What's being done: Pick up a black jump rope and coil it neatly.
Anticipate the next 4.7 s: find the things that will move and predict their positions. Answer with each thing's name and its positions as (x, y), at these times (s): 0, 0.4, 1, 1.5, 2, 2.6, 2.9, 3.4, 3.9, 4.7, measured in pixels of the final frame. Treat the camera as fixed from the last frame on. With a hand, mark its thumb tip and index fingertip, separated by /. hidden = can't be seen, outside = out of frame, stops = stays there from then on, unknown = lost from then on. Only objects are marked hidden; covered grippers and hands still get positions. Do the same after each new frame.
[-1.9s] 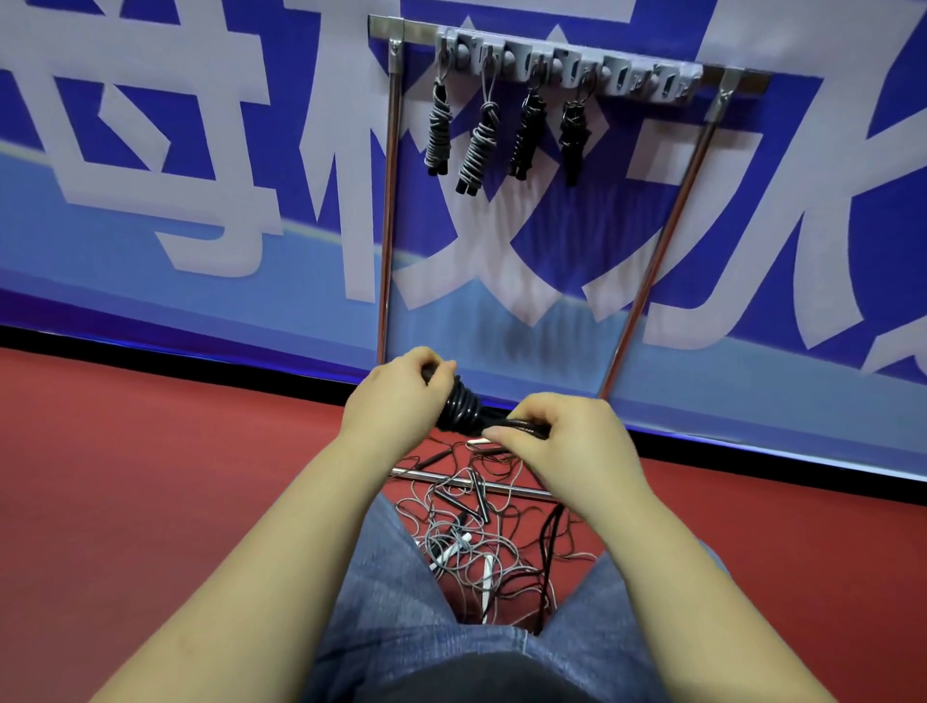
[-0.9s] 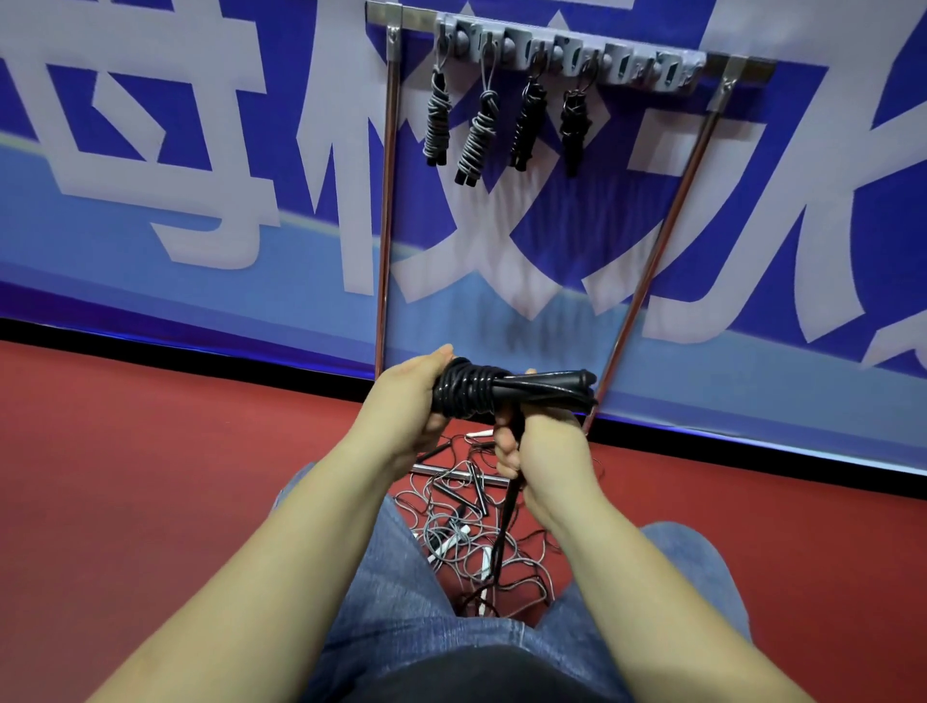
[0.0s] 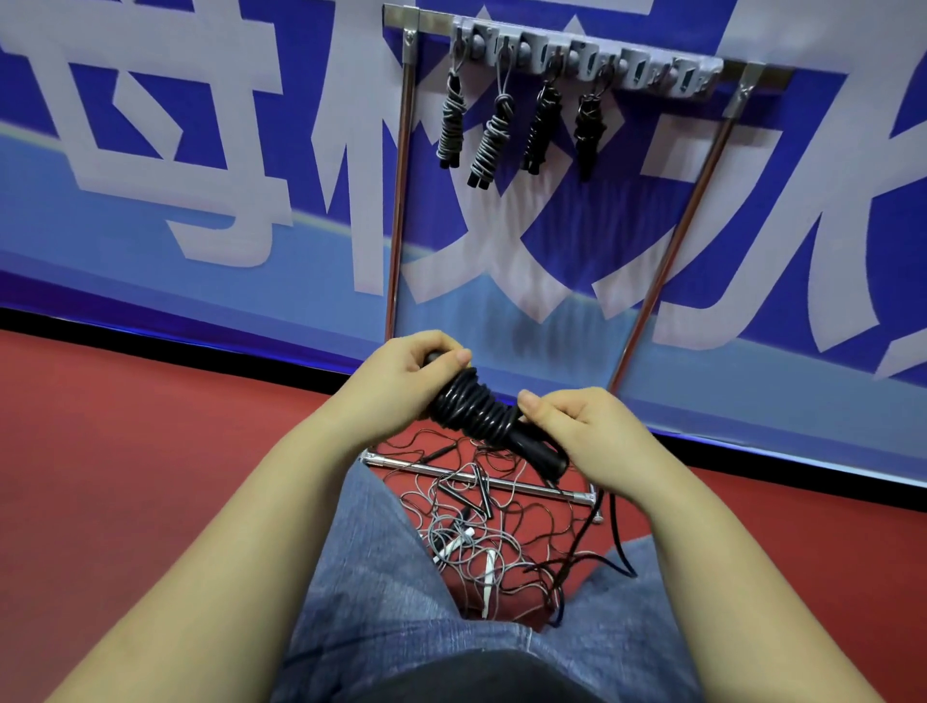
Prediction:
thick black jump rope: (488, 416) (516, 405) (466, 383) (463, 407) (483, 407) (460, 374) (469, 392) (487, 408) (485, 362) (450, 372)
left hand: (470, 352)/(471, 376) (472, 342)/(483, 375) (420, 330)/(427, 346) (442, 343)/(439, 369) (447, 338)/(457, 370) (415, 319)/(421, 337) (424, 332)/(427, 350) (449, 340)/(457, 364) (426, 331)/(427, 362) (402, 321)/(406, 332)
right hand: (513, 393)/(523, 437) (542, 370)/(544, 435) (478, 420)/(468, 447) (484, 412)/(490, 420) (517, 388)/(523, 445) (475, 418)/(471, 454) (497, 414)/(512, 410) (518, 394)/(560, 434) (536, 377)/(524, 387) (499, 425)/(508, 446)

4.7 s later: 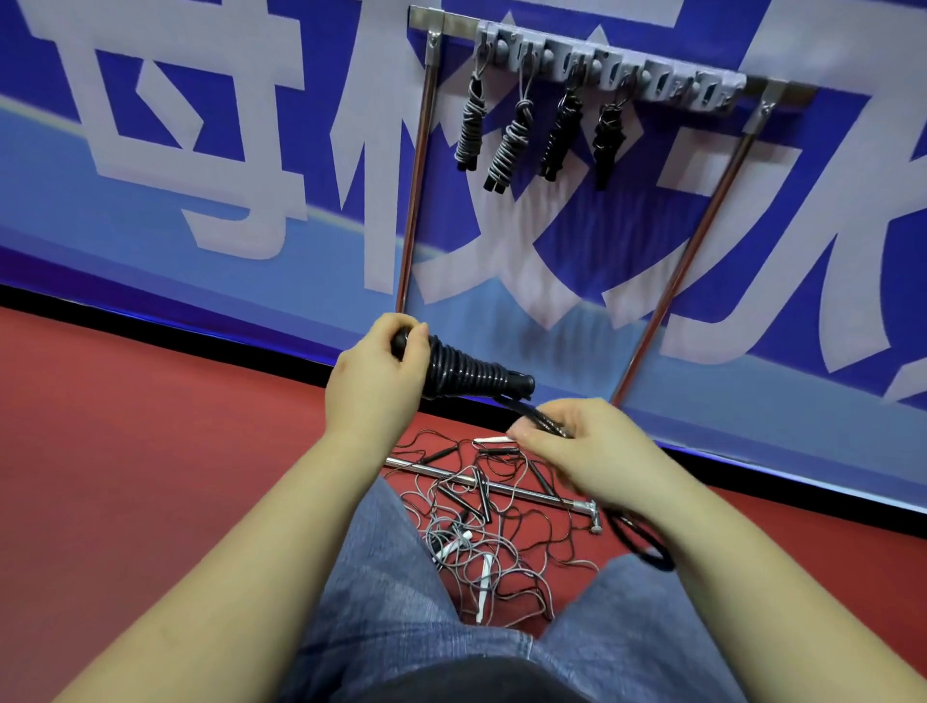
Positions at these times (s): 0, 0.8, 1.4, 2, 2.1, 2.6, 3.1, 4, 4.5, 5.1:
thick black jump rope: (463, 374) (498, 401) (511, 373) (500, 371) (502, 372) (511, 407) (511, 402) (468, 345) (494, 362) (527, 434)
left hand: (417, 321)/(421, 332) (467, 331)/(470, 355) (456, 345)/(460, 380) (458, 350)/(459, 340) (467, 348)/(467, 344) (552, 463)/(552, 443) (550, 435)/(518, 378) (498, 349)/(496, 310) (490, 393)/(474, 365) (533, 485)/(525, 435)
right hand: (510, 430)/(518, 451) (555, 383)/(541, 478) (573, 380)/(557, 389) (559, 351)/(541, 387) (564, 354)/(562, 395) (527, 370)/(505, 361) (541, 364)/(519, 372) (538, 406)/(515, 405) (484, 421)/(516, 423) (519, 376)/(542, 392)

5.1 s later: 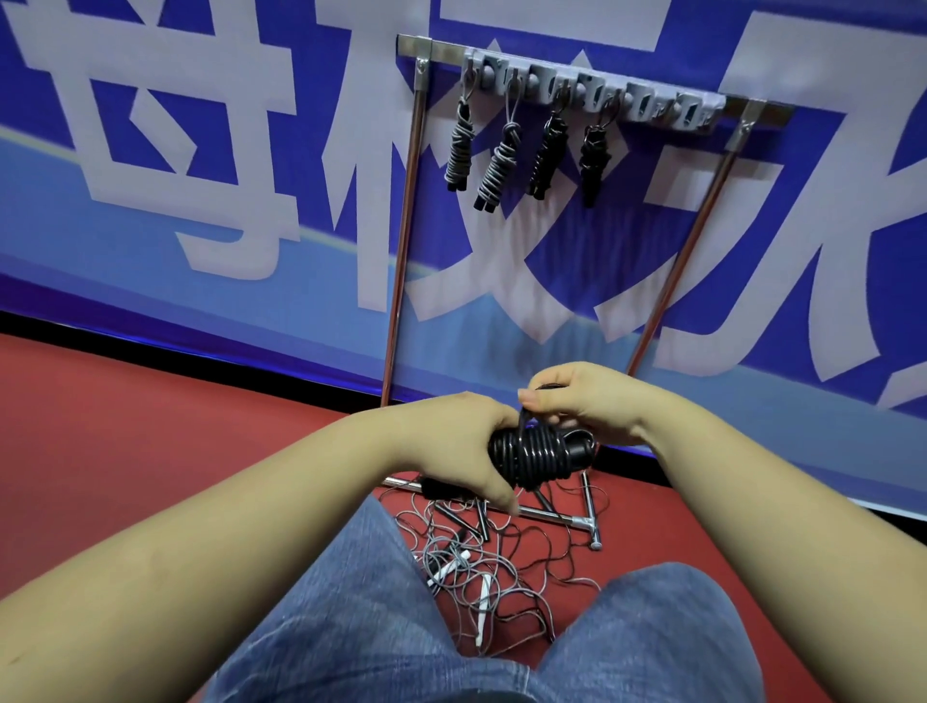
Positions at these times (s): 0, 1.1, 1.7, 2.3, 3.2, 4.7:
thick black jump rope: (519, 457) (484, 403) (478, 408) (481, 414) (481, 432) (498, 437)
left hand: (526, 508)/(517, 457) (516, 416)/(528, 375) (490, 387)/(513, 381) (523, 399)/(513, 391) (551, 417)/(533, 427) (565, 414)/(551, 393)
right hand: (510, 397)/(533, 413) (550, 366)/(537, 371) (521, 372)/(521, 373) (518, 371)/(521, 371) (539, 383)/(542, 380) (534, 381)/(547, 389)

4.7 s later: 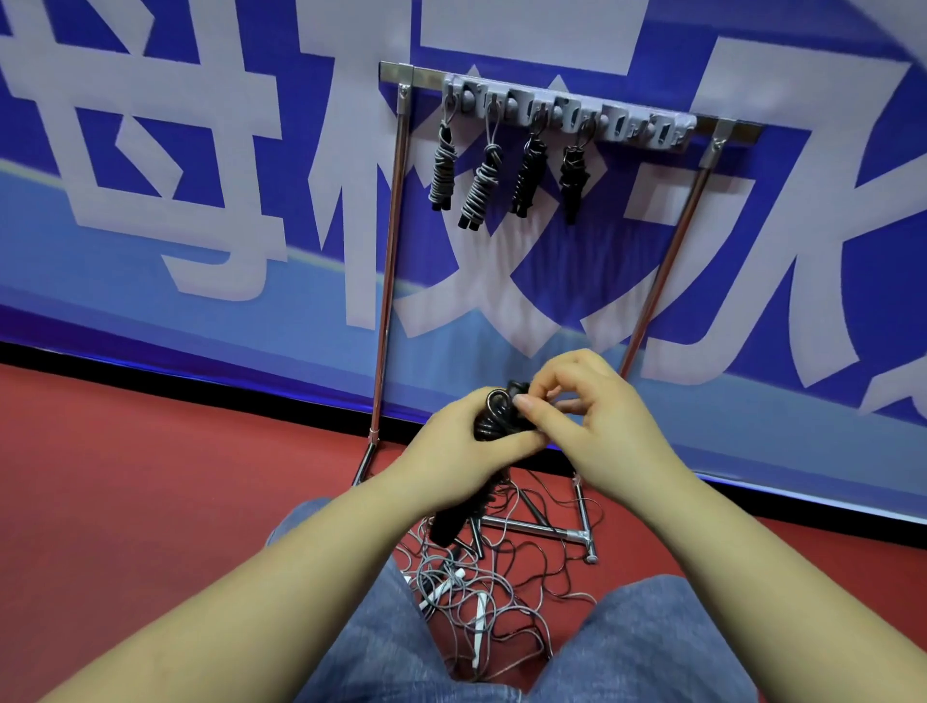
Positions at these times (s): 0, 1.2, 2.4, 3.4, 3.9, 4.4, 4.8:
thick black jump rope: (481, 457) (480, 460) (474, 475) (474, 490) (465, 483) (459, 478) (449, 459)
left hand: (547, 432)/(533, 411) (493, 366)/(519, 410) (472, 386)/(502, 414) (480, 408)/(500, 416) (467, 390)/(493, 415) (476, 394)/(495, 407) (514, 399)/(508, 401)
right hand: (515, 400)/(528, 408) (497, 403)/(487, 384) (508, 401)/(506, 378) (498, 420)/(513, 443) (490, 428)/(497, 380) (491, 418)/(492, 404) (503, 411)/(482, 380)

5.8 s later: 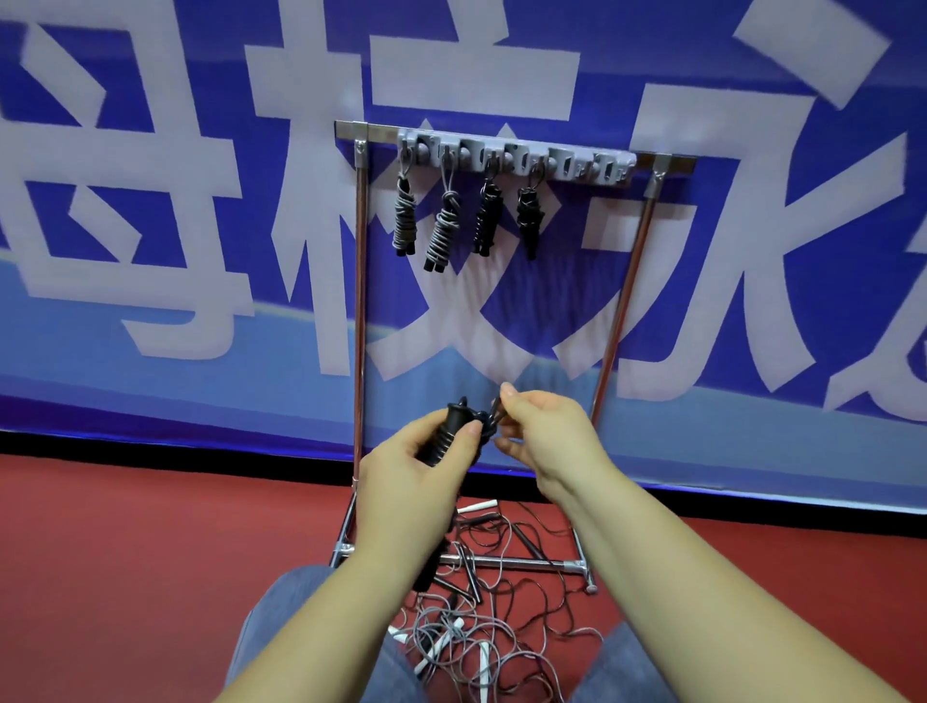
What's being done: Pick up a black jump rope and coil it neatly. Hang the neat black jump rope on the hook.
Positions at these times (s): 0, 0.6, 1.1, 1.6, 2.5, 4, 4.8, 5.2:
thick black jump rope: (446, 478) (479, 445) (456, 412) (503, 420) (573, 240) (576, 215) (572, 228) (572, 228)
left hand: (476, 422)/(475, 418) (499, 418)/(506, 393) (467, 391)/(479, 379) (526, 357)/(518, 350) (581, 151)/(572, 166) (555, 195)/(555, 183) (467, 392)/(461, 379) (461, 473)/(455, 464)
right hand: (499, 385)/(490, 408) (493, 354)/(491, 392) (497, 375)/(501, 412) (534, 312)/(533, 330) (582, 149)/(585, 141) (564, 201)/(567, 170) (480, 397)/(479, 371) (482, 473)/(482, 457)

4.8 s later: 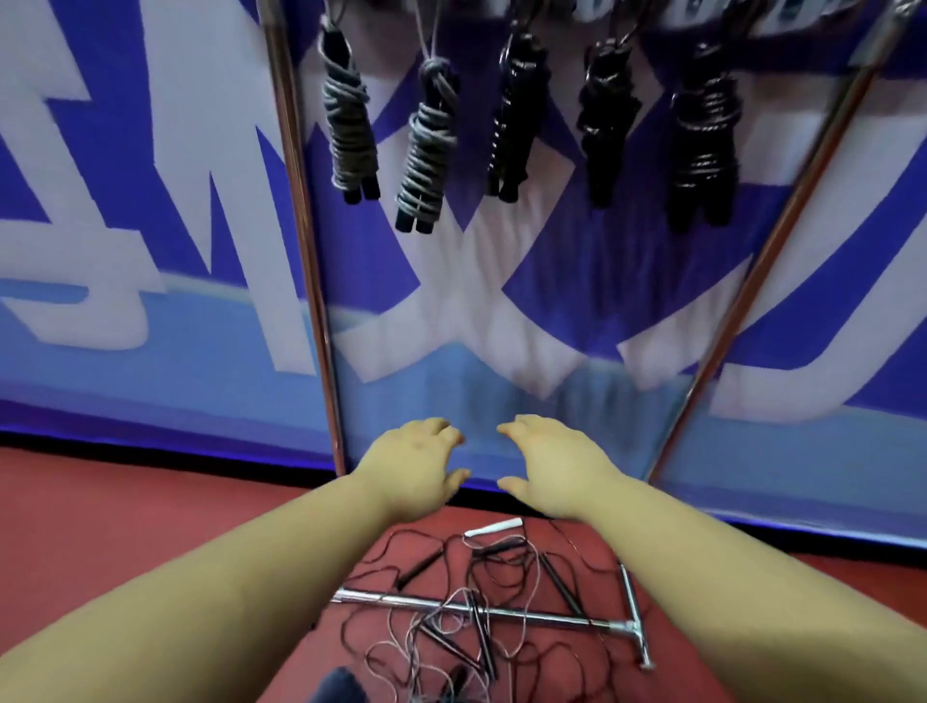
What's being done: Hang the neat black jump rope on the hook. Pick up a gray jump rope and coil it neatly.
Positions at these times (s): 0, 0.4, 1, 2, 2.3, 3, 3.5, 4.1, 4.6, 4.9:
gray jump rope with black handles: (475, 644) (475, 644) (475, 644) (488, 644) (464, 641) outside outside outside outside outside
left hand: (471, 463)/(464, 427) (467, 546)/(460, 521) (453, 612)/(444, 596) (472, 589)/(480, 591) (471, 601)/(477, 595) outside outside outside outside outside
right hand: (495, 473)/(495, 414) (499, 550)/(500, 514) (489, 613)/(493, 593) (484, 619)/(490, 616) (471, 612)/(481, 629) outside outside outside outside outside

